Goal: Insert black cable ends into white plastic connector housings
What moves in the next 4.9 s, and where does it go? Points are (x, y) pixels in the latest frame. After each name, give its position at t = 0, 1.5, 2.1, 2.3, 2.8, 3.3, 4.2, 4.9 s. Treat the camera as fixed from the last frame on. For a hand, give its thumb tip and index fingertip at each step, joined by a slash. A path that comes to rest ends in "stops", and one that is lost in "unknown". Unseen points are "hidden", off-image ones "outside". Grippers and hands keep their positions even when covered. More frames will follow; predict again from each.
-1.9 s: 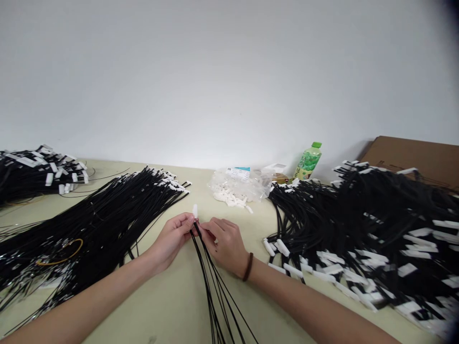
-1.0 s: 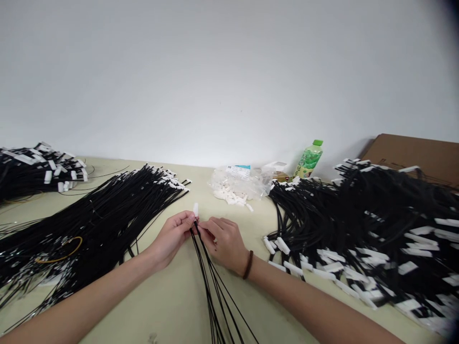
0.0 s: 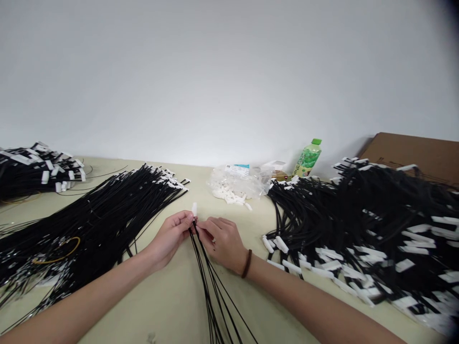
right hand: (200, 230)/(200, 232) (201, 229)/(201, 231) (201, 230)/(199, 232) (201, 230)/(199, 231) (201, 230)/(200, 232) (200, 231)/(199, 232) (207, 217)/(203, 218) (256, 160)/(255, 166)

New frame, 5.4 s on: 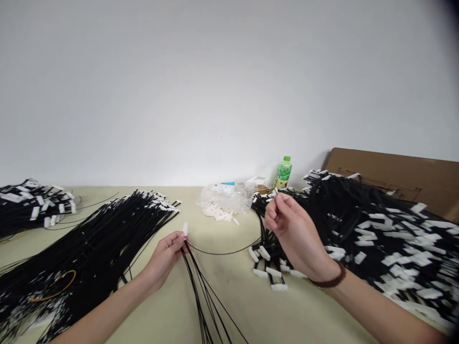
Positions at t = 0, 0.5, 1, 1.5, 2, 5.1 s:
bundle of thin black cables: (202, 293) (203, 286) (201, 282) (197, 275) (195, 278) (198, 282)
right hand: (274, 196)/(276, 206) (274, 224)/(267, 227) (264, 255)/(258, 253) (260, 266)/(252, 260) (254, 270)/(245, 266) (251, 303)/(243, 290)

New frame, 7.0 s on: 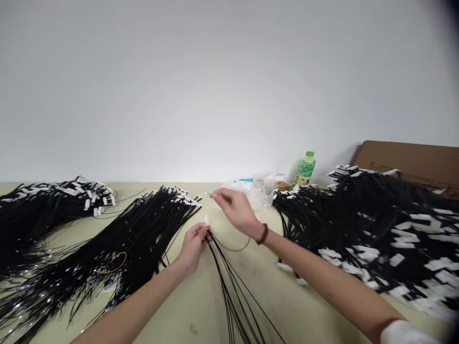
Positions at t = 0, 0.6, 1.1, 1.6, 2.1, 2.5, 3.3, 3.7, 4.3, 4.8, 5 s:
bundle of thin black cables: (229, 284) (226, 273) (228, 272) (228, 268) (228, 271) (229, 272) (227, 269) (228, 271) stops
right hand: (215, 196)/(211, 201) (219, 227)/(216, 229) (221, 226)/(218, 228) (251, 181)/(249, 180) (244, 185)/(243, 187) (223, 211)/(222, 215) (259, 176)/(258, 177) (224, 210)/(225, 214) (221, 217)/(223, 221) stops

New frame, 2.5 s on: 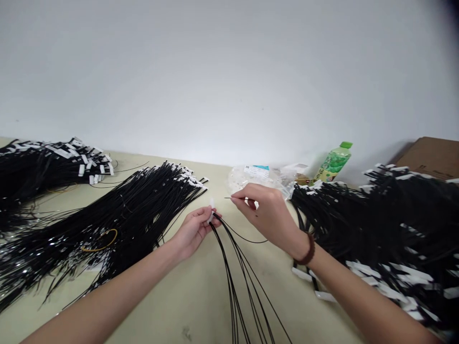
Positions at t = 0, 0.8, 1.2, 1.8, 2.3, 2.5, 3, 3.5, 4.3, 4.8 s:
white plastic connector housing: (212, 204) (208, 202) (215, 207) (218, 210) (218, 209) (218, 209) (218, 209) (220, 212) (221, 212) (216, 205)
left hand: (213, 208)/(217, 212) (211, 208)/(214, 211) (219, 212)/(219, 218) (221, 214)/(221, 222) (221, 214)/(222, 222) (220, 213)/(222, 221) (221, 214)/(223, 222) (224, 217)/(225, 225) (222, 216)/(225, 224) (218, 211)/(220, 217)
right hand: (237, 199)/(234, 203) (308, 155)/(303, 157) (238, 198)/(238, 203) (231, 206)/(233, 211) (232, 206)/(233, 210) (233, 205)/(233, 210) (232, 206)/(233, 210) (228, 211)/(228, 213) (230, 210)/(230, 214) (226, 220)/(221, 222)

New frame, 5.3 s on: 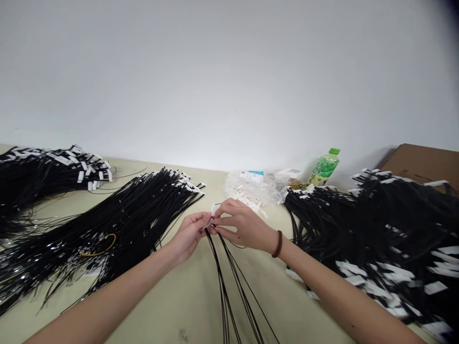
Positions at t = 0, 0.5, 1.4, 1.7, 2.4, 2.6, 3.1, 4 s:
bundle of thin black cables: (228, 279) (227, 278) (224, 276) (224, 277) (216, 279) (213, 276) (213, 271) (214, 264)
right hand: (218, 229)/(214, 228) (223, 230)/(209, 224) (224, 215)/(214, 212) (223, 222)/(211, 219) (222, 249)/(208, 245) (253, 189)/(246, 188) (248, 186)/(242, 185) (228, 208)/(233, 216)

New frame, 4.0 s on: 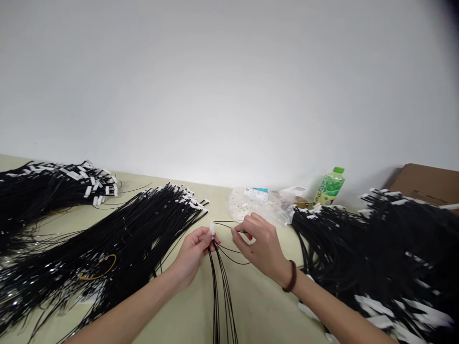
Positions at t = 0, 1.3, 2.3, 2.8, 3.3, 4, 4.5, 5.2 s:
left hand: (215, 231)/(217, 239) (222, 237)/(222, 248) (215, 232)/(217, 239) (217, 233)/(218, 241) (216, 232)/(217, 241) (215, 234)/(216, 239) stops
right hand: (235, 229)/(240, 238) (229, 238)/(231, 243) (223, 251)/(216, 248) (224, 251)/(218, 249) (226, 252)/(220, 254) (224, 254)/(214, 250) (224, 248)/(215, 247) (260, 201)/(254, 206)

